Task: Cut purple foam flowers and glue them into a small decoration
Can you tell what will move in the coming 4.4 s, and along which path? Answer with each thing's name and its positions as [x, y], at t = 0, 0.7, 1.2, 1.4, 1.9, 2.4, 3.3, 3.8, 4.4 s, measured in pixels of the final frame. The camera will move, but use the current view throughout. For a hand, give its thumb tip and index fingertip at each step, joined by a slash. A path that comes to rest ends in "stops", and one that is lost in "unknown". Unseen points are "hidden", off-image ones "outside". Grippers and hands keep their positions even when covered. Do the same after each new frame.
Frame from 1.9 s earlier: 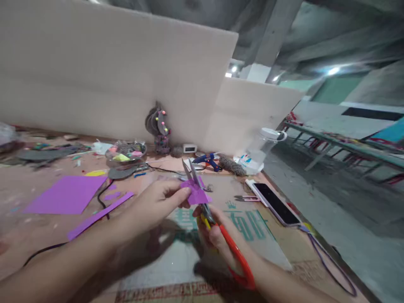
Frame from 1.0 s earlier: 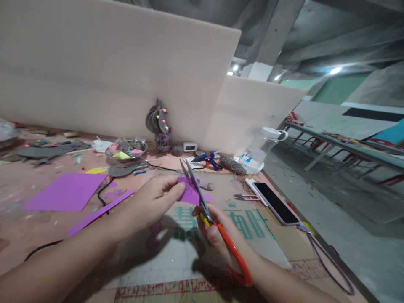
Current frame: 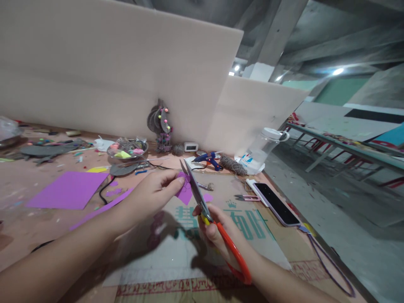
small purple foam flower piece: [185, 188] [182, 180] [186, 184] [188, 187] [188, 187] [186, 183] [186, 184] [184, 182] [180, 179]
left hand: [184, 178]/[174, 191] [185, 176]/[179, 188] [186, 184]/[180, 192] [189, 186]/[181, 195] [188, 186]/[180, 195] [187, 181]/[182, 190] [188, 182]/[182, 191] [186, 180]/[184, 188] [184, 177]/[182, 187]

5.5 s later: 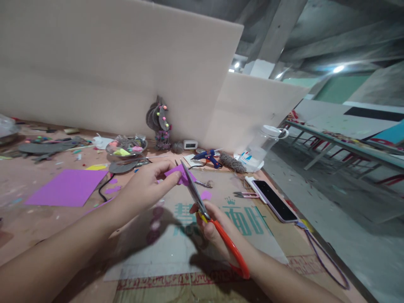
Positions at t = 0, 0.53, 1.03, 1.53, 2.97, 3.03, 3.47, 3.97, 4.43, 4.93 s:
small purple foam flower piece: [179, 174] [180, 174] [186, 179] [190, 185] [194, 189] [194, 189] [192, 189] [186, 186] [181, 183] [184, 176]
left hand: [181, 172]/[183, 179] [181, 171]/[180, 180] [184, 180]/[177, 190] [188, 179]/[182, 189] [191, 184]/[185, 195] [191, 184]/[185, 195] [189, 183]/[184, 193] [184, 180]/[181, 189] [182, 176]/[177, 184] [185, 175]/[182, 183]
right hand: [207, 227]/[193, 215] [207, 228]/[193, 217] [214, 224]/[195, 212] [214, 224]/[194, 214] unknown

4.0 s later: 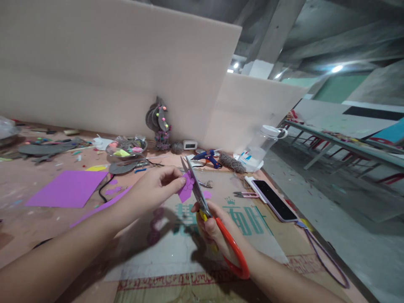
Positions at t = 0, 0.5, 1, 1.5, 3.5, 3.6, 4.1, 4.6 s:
small purple foam flower piece: [186, 186] [181, 183] [183, 176] [182, 176] [181, 178] [181, 178] [181, 178] [185, 174]
left hand: [184, 180]/[181, 189] [181, 176]/[177, 185] [185, 175]/[182, 183] [183, 173]/[178, 179] [187, 175]/[183, 181] [187, 175]/[182, 181] [186, 174]/[181, 181] [187, 175]/[186, 181]

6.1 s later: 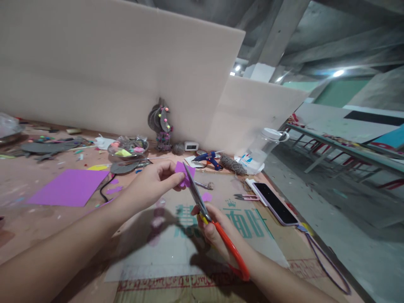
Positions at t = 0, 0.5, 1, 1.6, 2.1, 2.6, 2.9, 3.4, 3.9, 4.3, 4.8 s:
small purple foam flower piece: [184, 173] [184, 174] [186, 176] [191, 179] [194, 181] [193, 181] [191, 179] [186, 178] [180, 175] [184, 171] [185, 175]
left hand: [185, 175]/[182, 183] [185, 174]/[182, 182] [188, 181]/[187, 188] [190, 179]/[183, 189] [193, 184]/[185, 194] [192, 183]/[187, 192] [191, 181]/[186, 190] [186, 176]/[183, 185] [184, 171]/[181, 181] [189, 174]/[187, 181] [190, 179]/[191, 182]
right hand: [207, 227]/[194, 216] [209, 227]/[195, 218] [212, 226]/[194, 214] [214, 225]/[196, 215] [215, 224]/[195, 214] [215, 224]/[195, 214] [213, 224]/[195, 215] [212, 224]/[195, 214] [208, 227]/[193, 218] [211, 225]/[195, 213] [216, 227]/[191, 216]

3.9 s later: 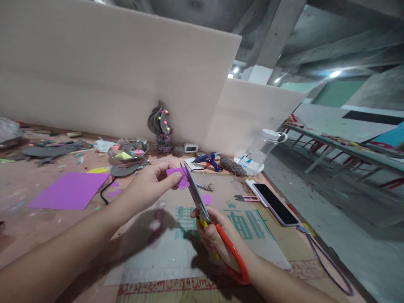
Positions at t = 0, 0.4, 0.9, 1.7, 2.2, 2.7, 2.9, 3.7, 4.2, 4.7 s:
small purple foam flower piece: [180, 177] [183, 172] [185, 177] [187, 179] [187, 176] [189, 177] [190, 178] stops
left hand: [184, 173]/[181, 183] [188, 176]/[187, 182] [189, 181]/[190, 184] [190, 182]/[192, 186] [187, 178]/[182, 188] stops
right hand: [208, 228]/[194, 219] [211, 227]/[195, 215] [216, 228]/[191, 218] [214, 226]/[194, 217] [212, 226]/[193, 219] [213, 229]/[192, 218] [216, 231]/[192, 217] [211, 229]/[193, 220] [209, 231]/[193, 221] [207, 230]/[193, 221]

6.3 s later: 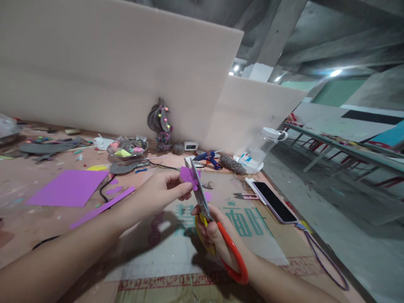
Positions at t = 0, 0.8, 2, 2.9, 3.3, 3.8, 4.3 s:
small purple foam flower piece: [190, 178] [189, 175] [185, 173] [185, 171] [186, 169] [192, 179] [192, 180]
left hand: [192, 184]/[189, 194] [190, 180]/[184, 191] [185, 171]/[178, 182] [182, 170]/[178, 178] [184, 170]/[180, 180] [188, 182]/[184, 189] [188, 183]/[183, 189]

